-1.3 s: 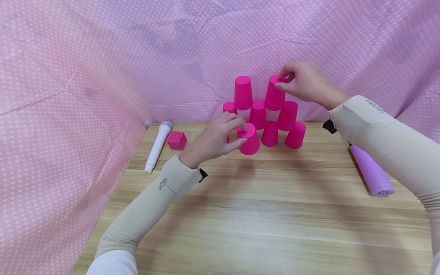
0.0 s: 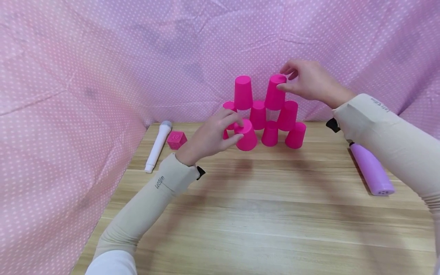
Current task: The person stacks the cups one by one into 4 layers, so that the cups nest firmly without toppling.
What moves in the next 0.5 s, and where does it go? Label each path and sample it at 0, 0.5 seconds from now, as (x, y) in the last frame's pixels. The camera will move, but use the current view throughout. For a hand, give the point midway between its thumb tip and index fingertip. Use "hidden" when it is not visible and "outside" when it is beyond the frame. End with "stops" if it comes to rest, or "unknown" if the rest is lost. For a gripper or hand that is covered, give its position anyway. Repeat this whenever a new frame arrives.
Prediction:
pink plastic cup: (246, 135) (244, 91)
left hand: (241, 133) (238, 85)

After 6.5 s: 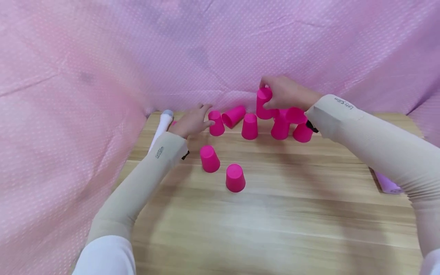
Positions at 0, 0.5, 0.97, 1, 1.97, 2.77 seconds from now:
pink plastic cup: (216, 123) (225, 126) (225, 130) (225, 130) (225, 130) (233, 131)
pink plastic cup: (250, 126) (250, 126) (253, 126) (253, 127) (258, 122) hidden
pink plastic cup: (210, 159) (210, 159) (210, 159) (210, 159) (210, 158) (221, 114)
left hand: (213, 115) (221, 121) (244, 123) (244, 123) (211, 153) (223, 106)
right hand: (263, 98) (271, 99) (273, 99) (273, 99) (229, 139) (239, 130)

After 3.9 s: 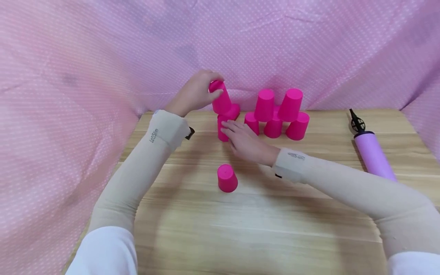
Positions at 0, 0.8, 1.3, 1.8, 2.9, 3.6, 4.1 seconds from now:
pink plastic cup: (227, 178) (227, 178) (226, 179) (224, 181) (232, 185) (241, 186) hidden
pink plastic cup: (220, 97) (222, 99) (241, 109) stops
pink plastic cup: (233, 112) (233, 112) hidden hidden hidden (208, 122) hidden
left hand: (222, 85) (225, 88) (246, 99) (235, 88) (230, 106) (212, 115) unknown
right hand: (223, 138) (226, 135) (223, 177) (219, 188) (226, 191) (237, 188) unknown

